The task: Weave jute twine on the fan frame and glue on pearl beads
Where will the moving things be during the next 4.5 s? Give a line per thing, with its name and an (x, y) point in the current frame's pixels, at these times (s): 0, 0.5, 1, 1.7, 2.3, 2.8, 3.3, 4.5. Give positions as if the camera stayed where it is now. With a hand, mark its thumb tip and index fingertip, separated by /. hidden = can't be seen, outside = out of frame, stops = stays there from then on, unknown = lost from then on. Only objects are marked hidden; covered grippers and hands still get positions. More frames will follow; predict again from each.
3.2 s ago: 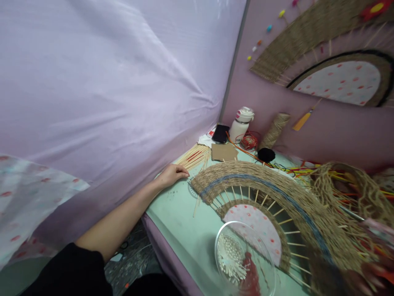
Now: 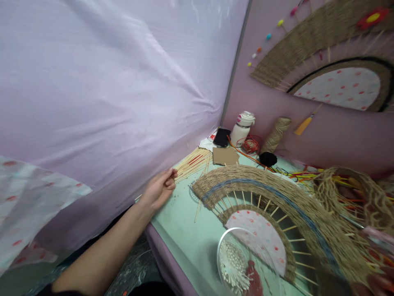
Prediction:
pink hot glue gun: hidden hidden (293, 209) (278, 208) (267, 215) (268, 216) (266, 219) (266, 219)
small white pearl bead: hidden hidden (200, 187) (215, 183) (216, 186) (219, 187) stops
left hand: (176, 172)/(179, 172) (200, 186)/(204, 174) (200, 183)/(205, 183) (213, 183)/(214, 179) (216, 188)/(217, 185) (218, 186)/(214, 191) (219, 188)/(216, 193) (220, 189)/(216, 195)

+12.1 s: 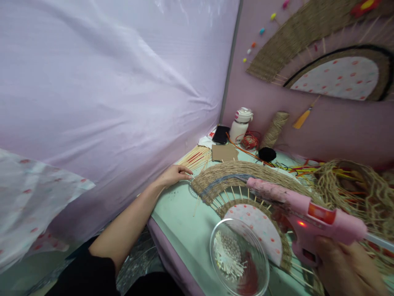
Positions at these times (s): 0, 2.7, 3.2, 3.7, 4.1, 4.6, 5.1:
pink hot glue gun: (312, 220) hidden (299, 209) (286, 202) (279, 200) stops
small white pearl bead: hidden hidden (217, 166) (226, 166) (226, 169) stops
left hand: (194, 178)/(192, 175) (196, 173)/(200, 169) (215, 167)/(219, 164) (224, 166)/(223, 163) (225, 168)/(225, 170) stops

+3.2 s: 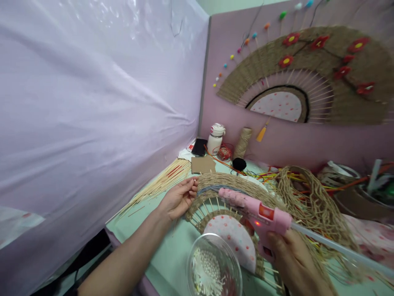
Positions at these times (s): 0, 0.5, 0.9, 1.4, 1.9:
pink hot glue gun: (262, 216) (253, 210) (248, 209) stops
small white pearl bead: (195, 181) (203, 180) (204, 183) stops
left hand: (194, 181)/(197, 178) (202, 180)/(201, 177) (203, 182)/(202, 184) stops
right hand: (264, 228)/(244, 229) (256, 220)/(238, 221) (249, 217)/(237, 220) (248, 217)/(236, 217) (248, 218)/(238, 224)

